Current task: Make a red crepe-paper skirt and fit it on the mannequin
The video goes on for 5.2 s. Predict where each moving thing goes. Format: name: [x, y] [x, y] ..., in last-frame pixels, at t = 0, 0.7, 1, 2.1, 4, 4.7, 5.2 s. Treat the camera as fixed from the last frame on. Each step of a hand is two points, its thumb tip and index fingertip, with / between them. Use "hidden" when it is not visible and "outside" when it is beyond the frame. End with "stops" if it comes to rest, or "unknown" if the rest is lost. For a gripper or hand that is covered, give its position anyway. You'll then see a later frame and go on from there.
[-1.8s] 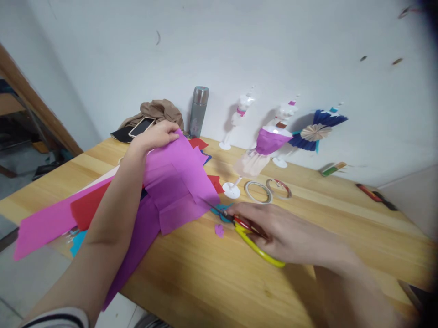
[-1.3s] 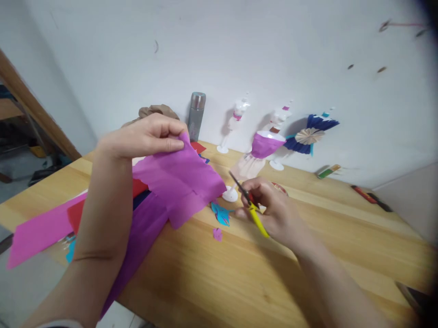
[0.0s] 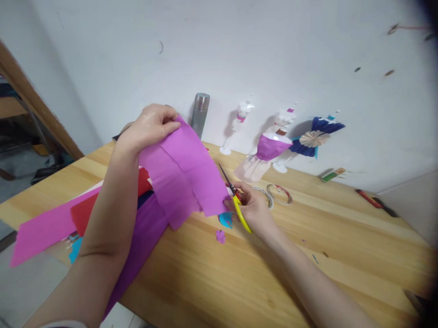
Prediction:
scissors with red and yellow handles: [235, 199] [235, 213] [222, 206] [247, 206] [264, 243] [320, 270] [320, 270]
purple crepe-paper piece: [185, 173] [187, 177] [177, 186] [182, 192] [185, 194] [200, 197] [213, 172]
right hand: [220, 203]/[225, 189] [217, 224]/[217, 217] [210, 215]/[216, 209] [215, 208]/[221, 204] [261, 251]/[241, 221] [230, 216]/[221, 187] [217, 185]/[219, 195]

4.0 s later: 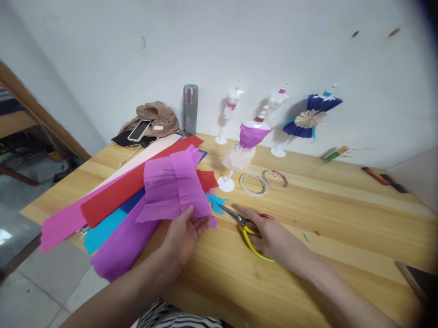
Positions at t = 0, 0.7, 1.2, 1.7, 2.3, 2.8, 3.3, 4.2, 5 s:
purple crepe-paper piece: [174, 187] [186, 188] [199, 166] [213, 186] [220, 185] hidden [274, 221] [162, 130] [176, 173]
red crepe-paper strip: hidden hidden hidden hidden [180, 200] hidden hidden [186, 190] [245, 204]
left hand: [195, 207]/[199, 208] [186, 197]/[186, 188] [182, 157]/[189, 157] [211, 193]/[221, 199] [215, 210]/[215, 228] [231, 213]/[247, 178] [257, 184]/[251, 182] [169, 128]/[166, 134] [201, 179]/[210, 168]
right hand: [250, 232]/[233, 207] [219, 203]/[209, 178] [203, 177]/[206, 185] [217, 181]/[222, 188] [223, 187]/[221, 187] [249, 212]/[251, 219] [264, 188]/[268, 192] [189, 217]/[180, 216] [230, 179]/[233, 178]

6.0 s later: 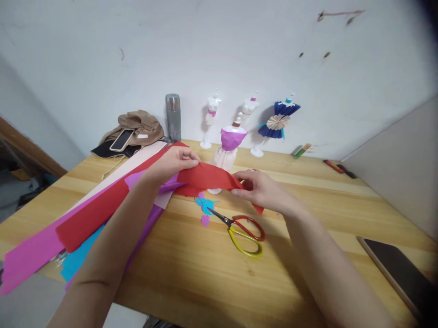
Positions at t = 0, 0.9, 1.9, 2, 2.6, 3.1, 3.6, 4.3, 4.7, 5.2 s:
red crepe-paper strip: [216, 179] [226, 174] [225, 161] [226, 160] [227, 163] [225, 179] [200, 228] [228, 238] [229, 281] [230, 282]
white tape roll: [238, 184] [238, 184] [238, 184] [238, 184] [238, 184] [238, 184] [236, 183] [255, 179] [254, 185] [230, 195]
left hand: [202, 163]/[199, 164] [191, 166]/[195, 163] [195, 151]/[194, 150] [196, 150]/[194, 150] [200, 148]/[202, 149] [202, 158]/[204, 160] [209, 218]/[209, 230] [234, 222]/[234, 226] [227, 291]/[226, 282] [237, 272]/[236, 272]
right hand: [231, 190]/[231, 190] [257, 171]/[255, 165] [261, 156]/[262, 151] [260, 157]/[261, 150] [257, 159]/[261, 147] [262, 164]/[260, 160] [244, 197]/[245, 195] [271, 180]/[265, 181] [268, 183]/[262, 185] [241, 188]/[241, 190]

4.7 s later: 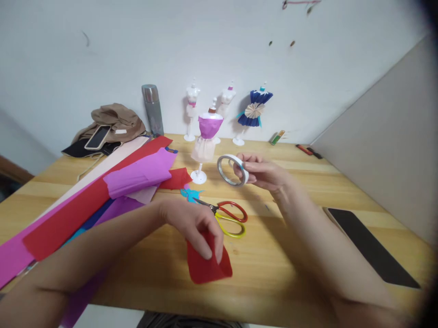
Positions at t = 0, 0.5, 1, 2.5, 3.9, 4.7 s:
red crepe-paper strip: [209, 261] [215, 264] [216, 267] [222, 272] stops
white tape roll: [232, 169] [215, 184] [216, 185] [210, 183] [215, 178] [201, 184]
left hand: [208, 270]/[208, 263] [222, 254]/[222, 254] [224, 255]/[221, 255] [208, 189]/[211, 181] [202, 189]/[202, 198] [210, 207]/[209, 214]
right hand: [244, 166]/[240, 169] [224, 176]/[224, 178] [242, 185]/[238, 187] [218, 193]/[217, 193] [219, 191]/[215, 174] [214, 197]/[211, 170]

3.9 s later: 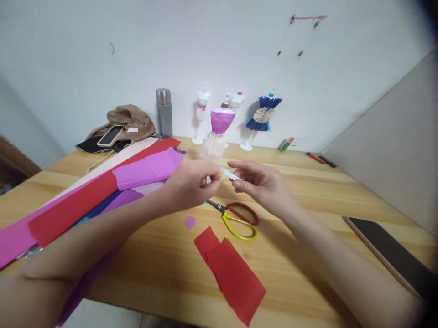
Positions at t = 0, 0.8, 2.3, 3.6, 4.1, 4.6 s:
white tape roll: [224, 174] [209, 181] [247, 171] [248, 174] [238, 180] [216, 145]
left hand: [212, 179]/[212, 187] [220, 199]/[218, 208] [219, 194]/[216, 205] [231, 196]/[221, 182] [234, 200]/[229, 210] [211, 157]/[205, 170]
right hand: [230, 183]/[226, 166] [225, 187]/[221, 164] [258, 167]/[266, 149] [268, 175]/[276, 150] [256, 162]/[236, 159] [238, 257]/[260, 250]

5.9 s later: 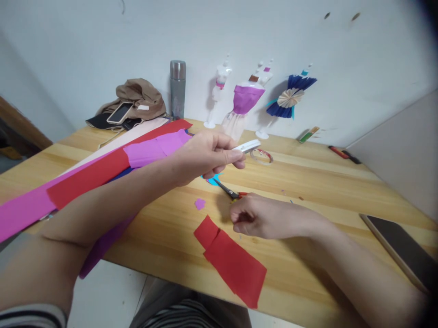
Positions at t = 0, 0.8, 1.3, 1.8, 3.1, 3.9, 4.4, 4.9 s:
red crepe-paper strip: [231, 261] [226, 242] [334, 208] [292, 191] [298, 188] [277, 185] [261, 185] [231, 203]
white tape roll: [245, 149] [245, 154] [241, 160] [238, 169] [233, 166] [232, 161] [227, 150] [225, 152]
left hand: [248, 156]/[242, 168] [243, 160]/[242, 169] [237, 162]/[237, 170] [239, 171]/[235, 179] [226, 166]/[231, 175] [229, 163]/[229, 171] [223, 152]/[222, 159] [223, 153]/[223, 162]
right hand: [237, 236]/[243, 237] [242, 235]/[251, 239] [335, 145]/[326, 151] [276, 168]/[280, 168] [315, 139]/[303, 163] [277, 151]/[274, 149] [231, 190]/[227, 196] [220, 193]/[211, 187]

